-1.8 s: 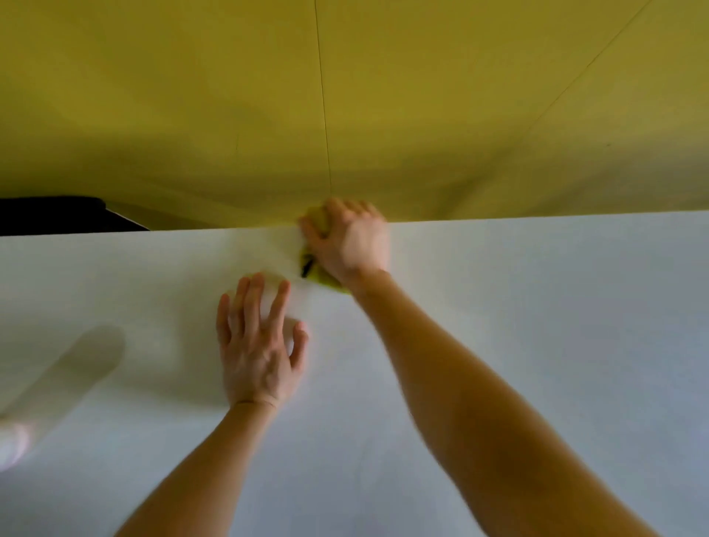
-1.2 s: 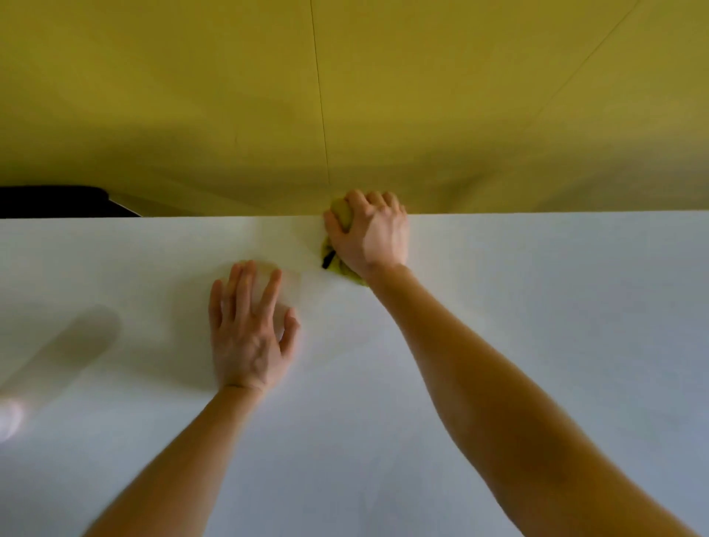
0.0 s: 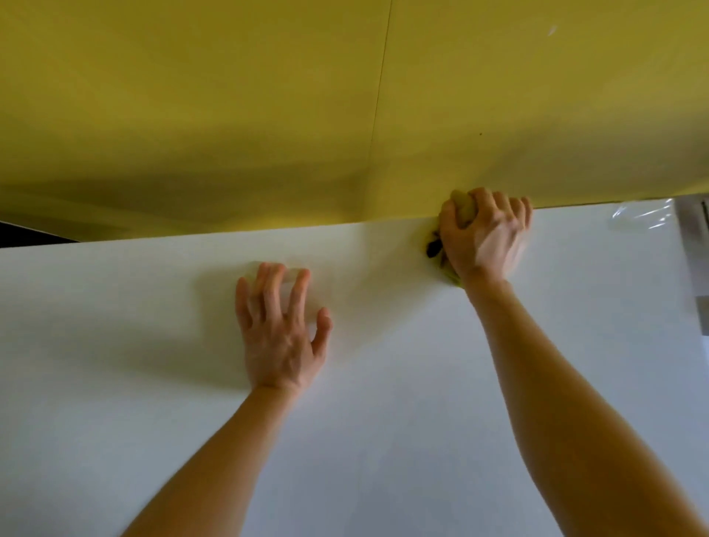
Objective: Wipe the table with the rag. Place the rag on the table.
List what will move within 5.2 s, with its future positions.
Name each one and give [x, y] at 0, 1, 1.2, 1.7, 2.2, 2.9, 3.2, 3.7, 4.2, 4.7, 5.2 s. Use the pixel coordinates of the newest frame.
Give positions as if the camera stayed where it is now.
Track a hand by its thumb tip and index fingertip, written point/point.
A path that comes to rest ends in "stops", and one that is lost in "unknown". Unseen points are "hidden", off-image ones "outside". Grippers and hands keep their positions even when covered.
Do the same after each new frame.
yellow rag with black trim: [456, 239] [368, 255] [549, 239] [471, 246] [480, 241] [493, 245] [649, 227] [653, 250] outside outside outside
left hand: [317, 303]/[296, 270] [320, 299]/[307, 265] [328, 303]/[325, 265] [417, 293]/[390, 261] [484, 297]/[466, 261] [484, 295]/[464, 260] [486, 297]/[469, 257] [487, 295]/[469, 258] [477, 295]/[465, 259] outside outside
right hand: [455, 205]/[468, 216] [354, 224]/[373, 224] [543, 202]/[551, 201] [460, 218]/[469, 217] [464, 209]/[475, 218] [478, 209]/[488, 214] [665, 180]/[663, 199] [673, 223]/[690, 231] outside outside outside

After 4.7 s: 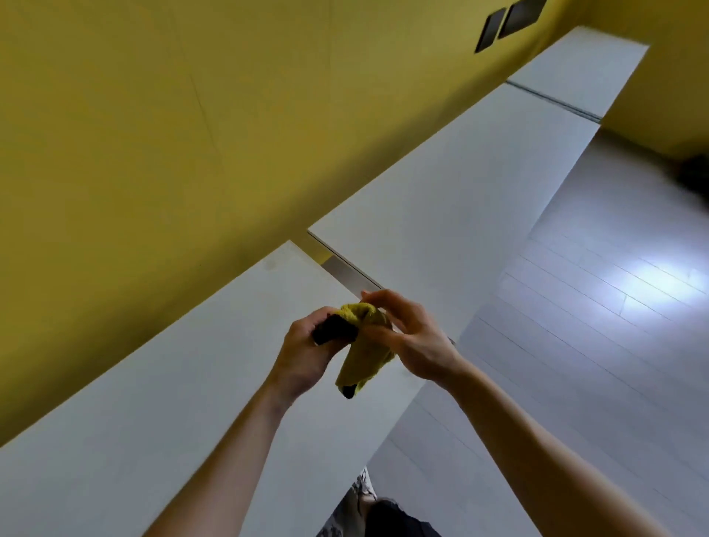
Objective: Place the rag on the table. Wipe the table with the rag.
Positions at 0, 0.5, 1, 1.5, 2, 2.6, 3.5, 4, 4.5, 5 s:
yellow rag with black trim: [359, 343] [473, 291] [536, 250] [535, 230] [470, 191] [452, 228] [432, 268] [416, 267] [398, 218] [396, 248]
left hand: [353, 325]/[356, 317] [480, 273]/[463, 276] [519, 233]/[516, 220] [522, 182]/[526, 190] [432, 187]/[442, 185] [429, 222]/[423, 208] [385, 279]/[352, 226] [385, 279]/[346, 228] [383, 278]/[344, 227] [377, 269]/[305, 268]
right hand: [363, 323]/[356, 302] [482, 292]/[487, 271] [569, 236]/[559, 229] [550, 218]/[543, 221] [495, 182]/[491, 176] [474, 212]/[468, 205] [420, 289]/[401, 262] [407, 289]/[386, 266] [383, 230]/[371, 208] [381, 265]/[360, 252]

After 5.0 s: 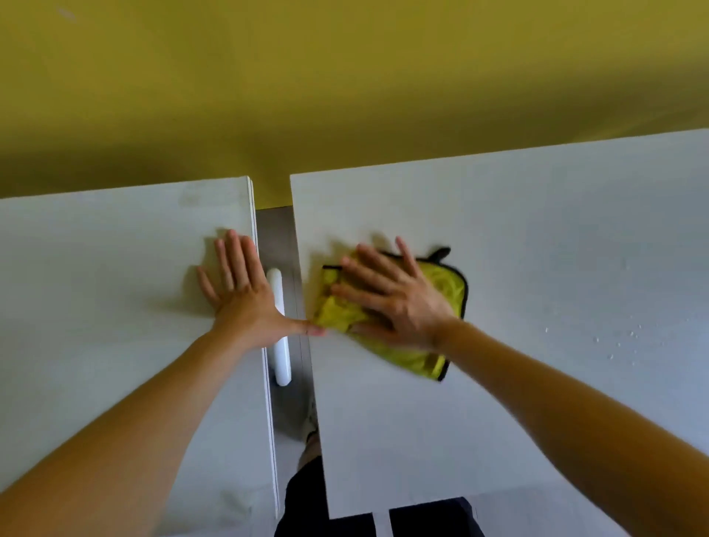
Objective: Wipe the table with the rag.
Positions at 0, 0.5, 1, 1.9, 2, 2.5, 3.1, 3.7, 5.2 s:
yellow rag with black trim: [397, 312] [410, 270] [364, 248] [345, 209] [350, 243] [362, 279] [354, 294] [343, 285] [352, 343]
left hand: [333, 325]/[244, 237] [332, 332]/[246, 239] [331, 328]/[243, 239] [333, 324]/[241, 236] [334, 326]/[244, 236] [333, 326]/[241, 235] [287, 186]/[309, 168] [301, 208]/[307, 159] [318, 264]/[320, 220]
right hand: [353, 318]/[335, 275] [358, 272]/[358, 231] [317, 242]/[323, 198] [302, 198]/[304, 162] [310, 241]/[309, 199] [322, 288]/[309, 246] [308, 282]/[321, 238] [298, 273]/[316, 232] [305, 333]/[331, 289]

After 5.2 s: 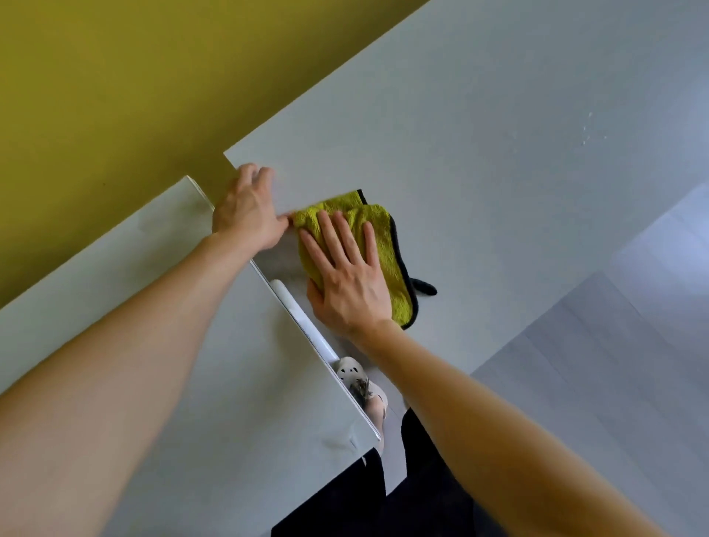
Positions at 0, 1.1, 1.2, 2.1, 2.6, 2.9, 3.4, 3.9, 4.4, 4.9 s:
yellow rag with black trim: [357, 261] [468, 280] [449, 290] [444, 198] [481, 76] [385, 125] [341, 115] [367, 112] [478, 65] [554, 74]
left hand: [290, 216]/[269, 178] [359, 279]/[347, 187] [361, 278]/[351, 190] [390, 224]/[357, 116] [401, 204]/[306, 133] [389, 217]/[298, 139] [387, 214]/[295, 141] [389, 215]/[297, 139] [388, 220]/[301, 137] [357, 162]/[327, 134]
right hand: [311, 276]/[312, 226] [419, 275]/[437, 232] [400, 296]/[406, 246] [406, 219]/[404, 166] [433, 83]/[443, 36] [357, 145]/[331, 107] [311, 136]/[285, 103] [337, 136]/[319, 90] [437, 66]/[456, 21] [516, 67]/[540, 24]

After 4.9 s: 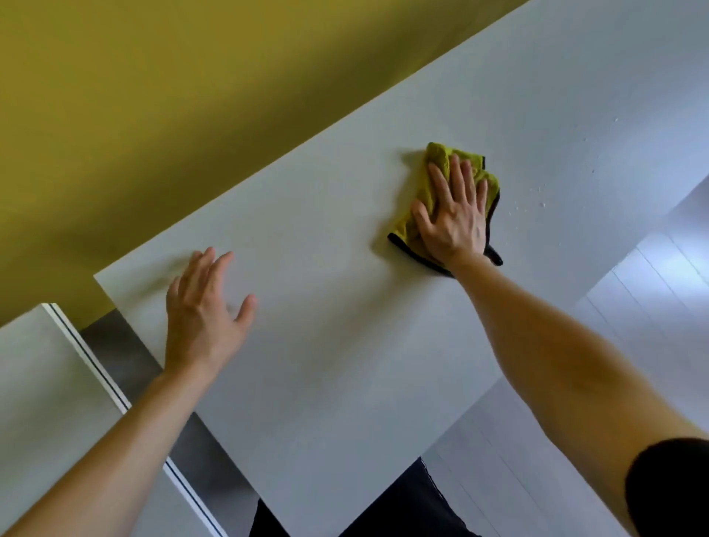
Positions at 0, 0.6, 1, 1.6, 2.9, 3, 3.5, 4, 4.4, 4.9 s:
yellow rag with black trim: [449, 210] [477, 241] [454, 306] [505, 321] [562, 216] [515, 261] [530, 212] [513, 144] [516, 103] [509, 85]
left hand: [253, 291]/[223, 256] [295, 309]/[283, 278] [295, 310]/[284, 277] [319, 317]/[333, 289] [434, 229]/[416, 196] [434, 230]/[418, 196] [430, 232]/[416, 196] [431, 230]/[410, 197] [430, 229]/[403, 197] [429, 232]/[402, 197]
right hand: [415, 200]/[437, 162] [442, 236]/[463, 200] [424, 310]/[428, 260] [472, 314]/[485, 271] [533, 211]/[547, 168] [488, 276]/[476, 229] [497, 220]/[497, 173] [486, 150]/[486, 105] [488, 107]/[492, 65] [481, 86]/[489, 47]

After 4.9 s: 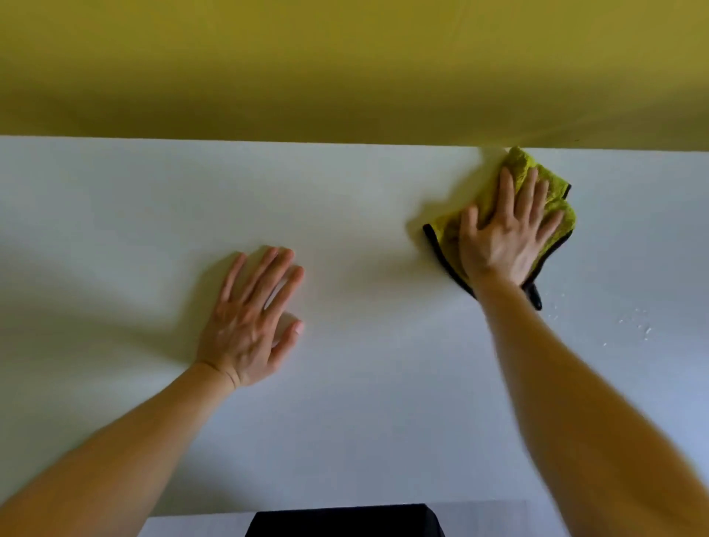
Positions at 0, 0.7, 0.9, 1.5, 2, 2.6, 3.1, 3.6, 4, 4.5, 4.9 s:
yellow rag with black trim: [504, 226] [429, 203] [347, 220] [412, 231] [569, 247] [626, 248] [621, 275] [617, 353] [475, 419] [469, 424] [622, 408]
left hand: [295, 314]/[293, 261] [296, 318]/[294, 265] [296, 316]/[294, 264] [376, 318]/[358, 280] [400, 329]/[386, 289] [403, 328]/[386, 283] [398, 325]/[389, 284] [407, 329]/[393, 286] stops
right hand: [470, 207]/[511, 173] [389, 187]/[423, 148] [307, 222]/[312, 173] [377, 228]/[375, 183] [546, 237]/[570, 190] [597, 237]/[620, 196] [590, 259]/[612, 220] [583, 331]/[611, 293] [442, 423]/[453, 371] [429, 427]/[446, 373] [600, 378]/[645, 352]

